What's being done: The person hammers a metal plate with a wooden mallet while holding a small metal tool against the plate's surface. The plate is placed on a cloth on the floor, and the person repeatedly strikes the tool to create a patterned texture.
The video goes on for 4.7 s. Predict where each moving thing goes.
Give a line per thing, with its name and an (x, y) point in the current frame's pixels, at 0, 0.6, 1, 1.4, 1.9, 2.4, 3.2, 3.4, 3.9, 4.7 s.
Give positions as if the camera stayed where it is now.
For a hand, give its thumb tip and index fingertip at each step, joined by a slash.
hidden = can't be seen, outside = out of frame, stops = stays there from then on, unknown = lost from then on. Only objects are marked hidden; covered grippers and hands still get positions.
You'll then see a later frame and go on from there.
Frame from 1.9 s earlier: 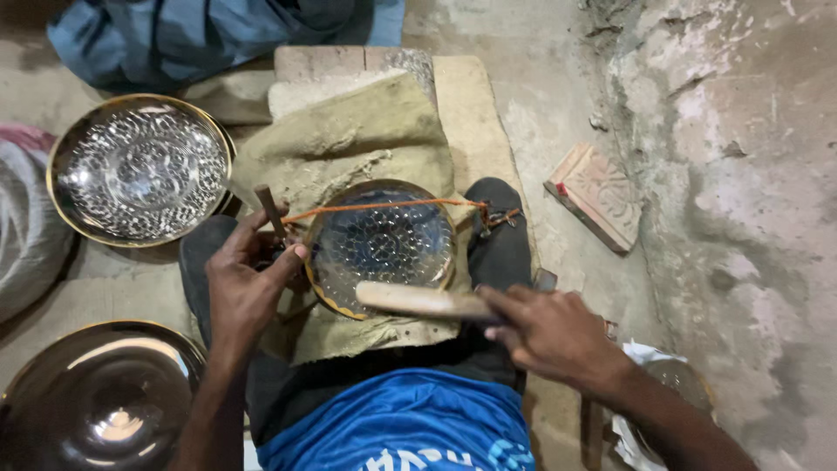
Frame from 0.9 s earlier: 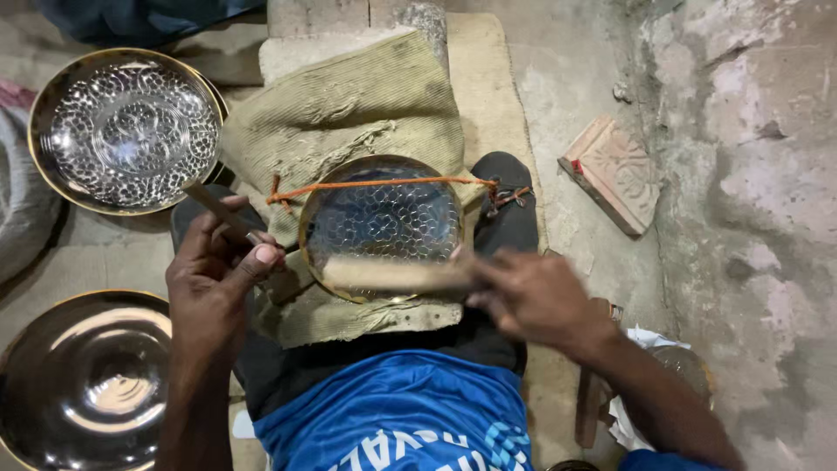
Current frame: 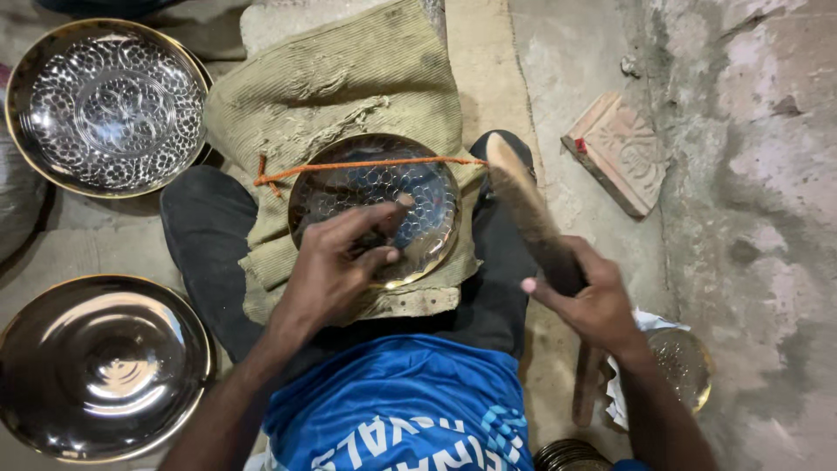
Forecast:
wooden stick mallet: (540, 225) (507, 250) (530, 244) (523, 229) (441, 188) (458, 156) (432, 186) (436, 185) (456, 177) (457, 149)
small metal punch: (388, 222) (415, 233) (417, 237) (377, 211) (373, 221) (374, 211) (376, 214) (375, 215) (379, 213) (374, 205)
left hand: (397, 254)/(402, 208) (399, 259)/(424, 225) (399, 262)/(432, 228) (374, 245)/(378, 190) (368, 242)/(372, 198) (372, 240)/(370, 194) (373, 239)/(380, 195) (375, 241)/(382, 201) (381, 247)/(384, 189) (381, 234)/(371, 183)
right hand: (526, 287)/(543, 246) (512, 292)/(528, 262) (513, 292)/(526, 266) (516, 261)/(535, 223) (509, 222)/(504, 189) (487, 214)/(489, 182) (476, 225)/(473, 187) (487, 227)/(488, 198) (490, 235)/(494, 192) (493, 229)/(502, 159)

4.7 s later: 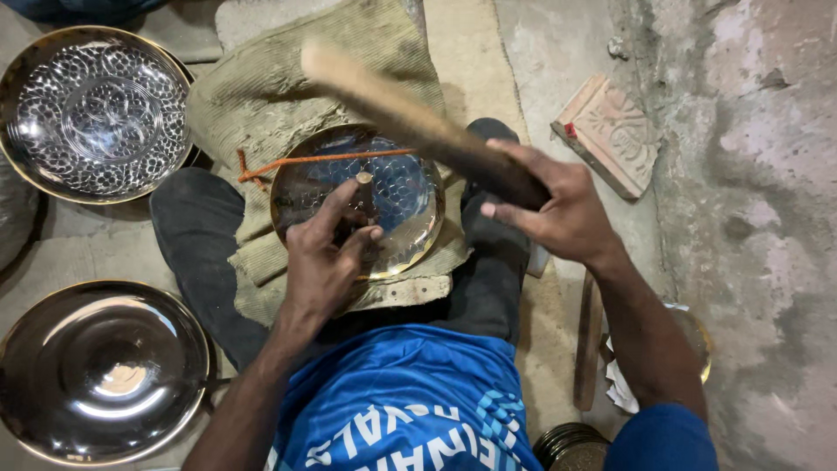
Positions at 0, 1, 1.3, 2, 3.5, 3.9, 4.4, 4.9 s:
wooden stick mallet: (445, 139) (423, 124) (424, 149) (413, 168) (431, 136) (406, 162) (399, 164) (376, 143)
small metal punch: (365, 199) (365, 197) (367, 196) (366, 201) (345, 200) (338, 209) stops
left hand: (374, 228)/(361, 177) (370, 227)/(361, 181) (369, 230)/(362, 179) (372, 228)/(368, 180) (364, 220)/(340, 183) (354, 223)/(349, 200) (349, 222)/(348, 191) (352, 226)/(344, 181)
right hand: (484, 217)/(489, 146) (480, 198)/(481, 117) (474, 218)/(459, 142) (471, 224)/(453, 154) (492, 206)/(495, 134) (459, 208)/(433, 144) (455, 205)/(431, 147) (449, 194)/(423, 125)

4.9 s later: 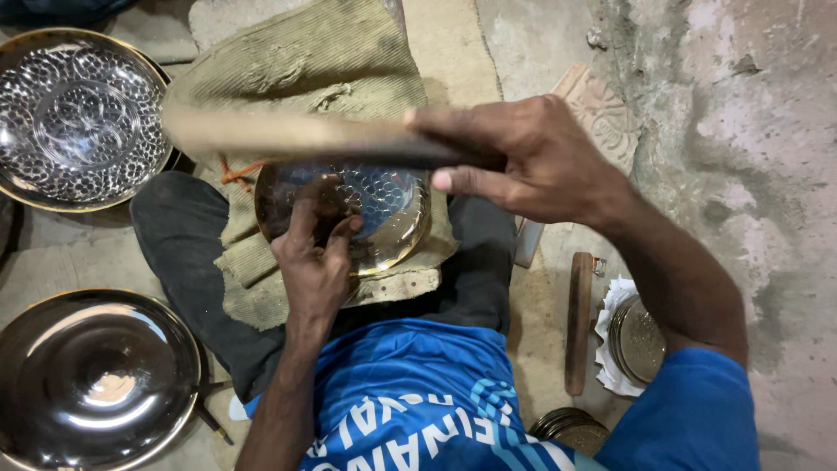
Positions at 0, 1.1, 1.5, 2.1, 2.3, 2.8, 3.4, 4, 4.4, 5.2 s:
wooden stick mallet: (360, 140) (388, 166) (366, 57) (389, 127) (362, 121) (301, 79) (336, 153) (314, 129) (294, 105) (500, 193)
small metal punch: (327, 203) (330, 209) (324, 202) (326, 212) (320, 207) (324, 205) (331, 210) (333, 204) (334, 201) (401, 191)
left hand: (340, 224)/(330, 179) (341, 223)/(339, 197) (353, 213)/(327, 187) (344, 225)/(338, 209) (348, 218)/(326, 196) (349, 215)/(329, 197) (356, 215)/(335, 204) (352, 224)/(334, 202) (361, 219)/(326, 187) (365, 200)/(425, 175)
right hand: (434, 188)/(407, 120) (454, 208)/(425, 143) (416, 137)/(421, 91) (438, 102)/(418, 82) (453, 113)/(413, 71) (407, 100)/(376, 53) (387, 117)/(369, 93) (395, 120)/(377, 99) (414, 136)/(374, 80) (477, 239)/(500, 214)

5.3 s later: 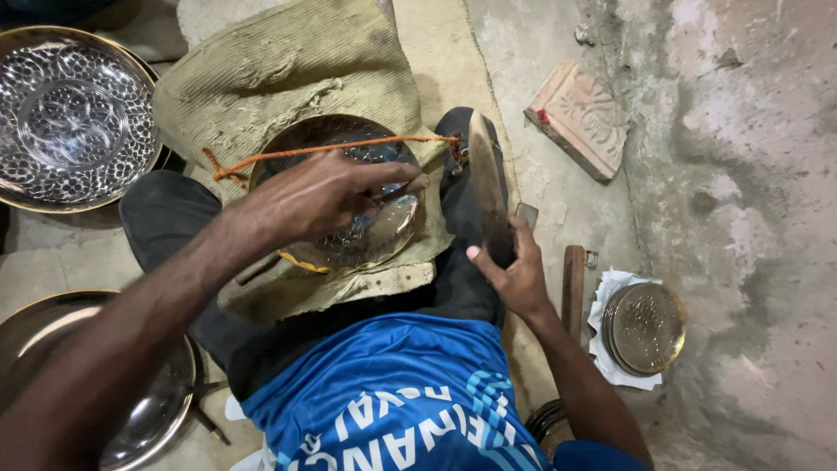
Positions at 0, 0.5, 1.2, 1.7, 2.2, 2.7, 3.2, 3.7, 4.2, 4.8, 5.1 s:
wooden stick mallet: (493, 203) (499, 203) (565, 140) (464, 183) (470, 182) (522, 200) (499, 193) (481, 196) (489, 193) (479, 197) (530, 199)
left hand: (376, 210)/(420, 175) (367, 205)/(414, 181) (359, 203)/(404, 163) (343, 203)/(410, 161) (348, 204)/(409, 160) (371, 203)/(417, 164) (367, 199)/(409, 158) (364, 202)/(408, 160) (372, 204)/(413, 165) (370, 201)/(411, 164) (363, 202)/(414, 163)
right hand: (472, 249)/(490, 223) (499, 235)/(509, 209) (498, 201)/(517, 187) (470, 226)/(490, 200) (475, 237)/(493, 204) (488, 234)/(511, 210) (492, 242)/(514, 204) (498, 239)/(512, 210) (488, 240)/(507, 207) (493, 246)/(508, 216) (496, 244)/(512, 216)

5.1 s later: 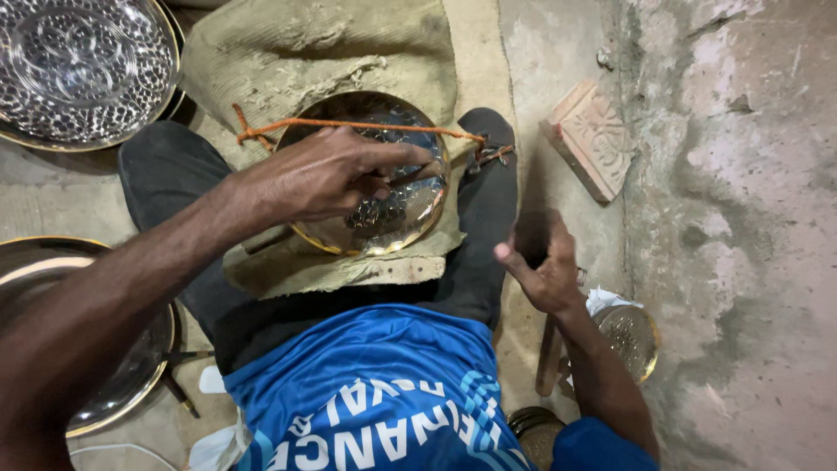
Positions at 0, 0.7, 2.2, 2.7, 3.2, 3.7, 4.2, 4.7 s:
wooden stick mallet: (534, 209) (538, 214) (469, 138) (520, 142) (537, 134) (485, 152) (487, 145) (524, 72)
small metal punch: (416, 175) (414, 174) (361, 158) (372, 156) (376, 159) (379, 157) (375, 151) (340, 157)
left hand: (373, 187)/(432, 156) (364, 186)/(437, 150) (350, 183)/(378, 139) (347, 187)/(381, 136) (352, 186)/(382, 140) (341, 188)/(386, 134) (350, 176)/(383, 129) (336, 187)/(343, 133)
right hand: (494, 249)/(513, 224) (505, 239)/(528, 219) (525, 155)/(525, 150) (518, 167)/(531, 157) (517, 173)/(533, 165) (538, 174)/(535, 161) (546, 181)/(537, 159) (493, 122)/(511, 86)

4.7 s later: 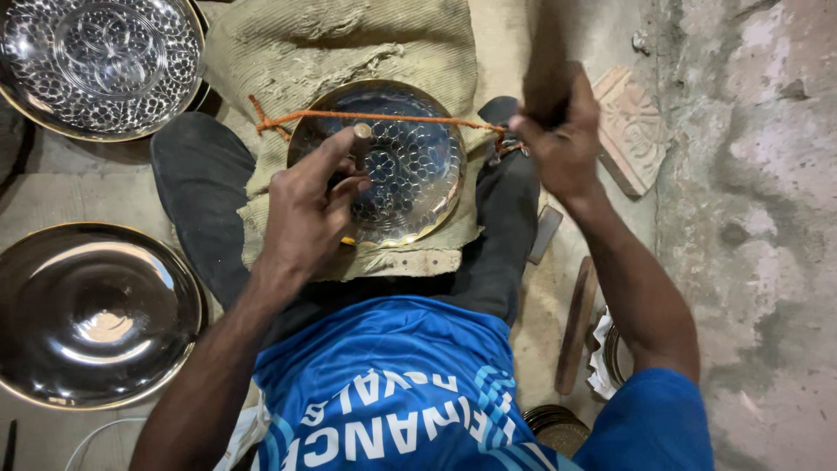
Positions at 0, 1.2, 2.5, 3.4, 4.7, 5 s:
wooden stick mallet: (551, 59) (487, 115) (562, 55) (432, 78) (468, 98) (449, 106)
small metal punch: (360, 148) (354, 152) (364, 140) (325, 179) (332, 184) (331, 197)
left hand: (356, 178)/(362, 123) (342, 178)/(361, 129) (344, 178)/(368, 116) (341, 192)/(321, 160) (341, 197)/(328, 161) (351, 195)/(339, 170)
right hand: (517, 111)/(537, 73) (541, 114)/(530, 97) (531, 108)/(556, 76) (482, 61)/(468, 48) (487, 73)/(476, 61) (478, 82)/(462, 66)

